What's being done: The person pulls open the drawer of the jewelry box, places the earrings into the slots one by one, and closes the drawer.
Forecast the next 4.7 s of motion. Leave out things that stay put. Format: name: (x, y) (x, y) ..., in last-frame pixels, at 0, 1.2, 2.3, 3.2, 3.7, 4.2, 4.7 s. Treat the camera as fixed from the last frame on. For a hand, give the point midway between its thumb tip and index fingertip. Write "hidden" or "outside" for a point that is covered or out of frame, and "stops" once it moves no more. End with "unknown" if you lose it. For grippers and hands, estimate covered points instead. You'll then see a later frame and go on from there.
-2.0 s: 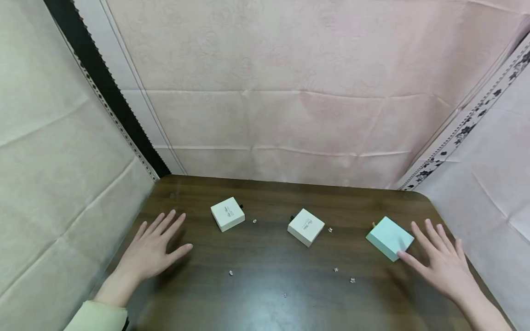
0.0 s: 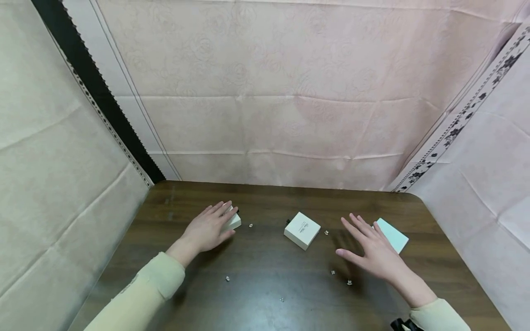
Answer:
white jewelry box with sliding drawer: (229, 219) (222, 221) (220, 232) stops
left hand: (233, 221) (227, 227) (223, 240) (222, 242) stops
right hand: (337, 235) (302, 235) (261, 231) (237, 231) (232, 233) stops

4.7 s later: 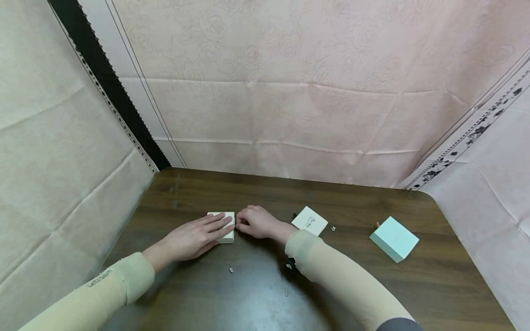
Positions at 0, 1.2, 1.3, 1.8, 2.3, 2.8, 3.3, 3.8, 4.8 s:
right hand: (237, 228) (250, 228) (252, 228) (257, 229) (257, 229) (260, 229) (257, 231) (256, 229) (260, 215)

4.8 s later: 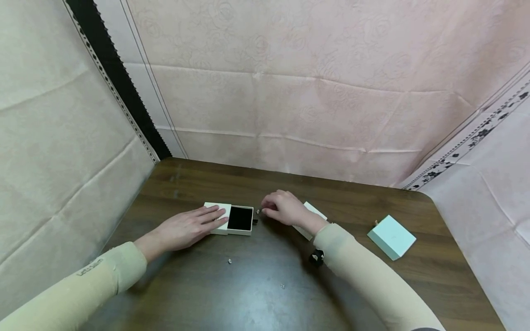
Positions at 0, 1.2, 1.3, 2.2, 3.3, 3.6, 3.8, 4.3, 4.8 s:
small silver stud earring: (258, 211) (257, 210) (257, 210) (251, 202) (234, 215) stops
right hand: (260, 209) (256, 211) (256, 212) (250, 202) (233, 214) stops

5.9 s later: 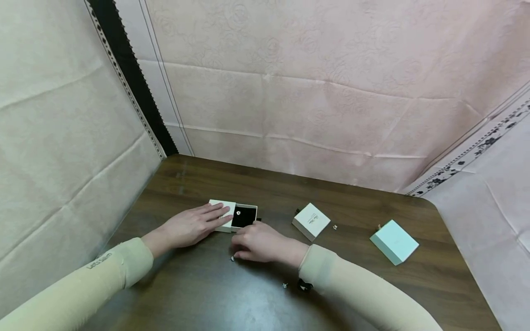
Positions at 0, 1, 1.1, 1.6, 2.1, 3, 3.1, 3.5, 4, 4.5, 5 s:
small silver stud earring: (233, 258) (232, 259) (232, 259) (232, 259) (232, 259) (244, 218) (246, 214) stops
right hand: (233, 251) (229, 262) (230, 261) (232, 260) (230, 257) (242, 221) (244, 217) (244, 215) stops

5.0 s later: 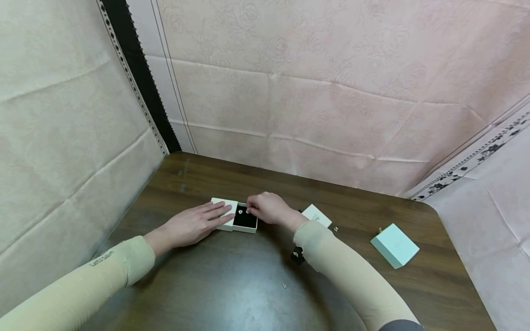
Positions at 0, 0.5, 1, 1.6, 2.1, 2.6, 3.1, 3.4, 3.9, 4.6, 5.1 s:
right hand: (246, 211) (247, 211) (246, 209) (247, 208) (247, 208) (247, 209) (257, 204) (258, 213) (258, 219) stops

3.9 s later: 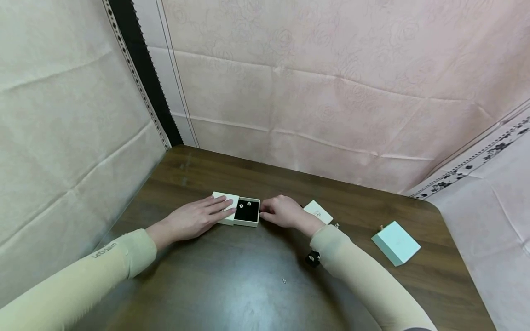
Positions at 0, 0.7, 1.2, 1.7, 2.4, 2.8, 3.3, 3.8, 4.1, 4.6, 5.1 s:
right hand: (259, 215) (259, 214) (257, 214) (252, 213) (244, 213) (240, 212) (237, 213) (250, 211) (269, 210) (305, 215) (330, 211)

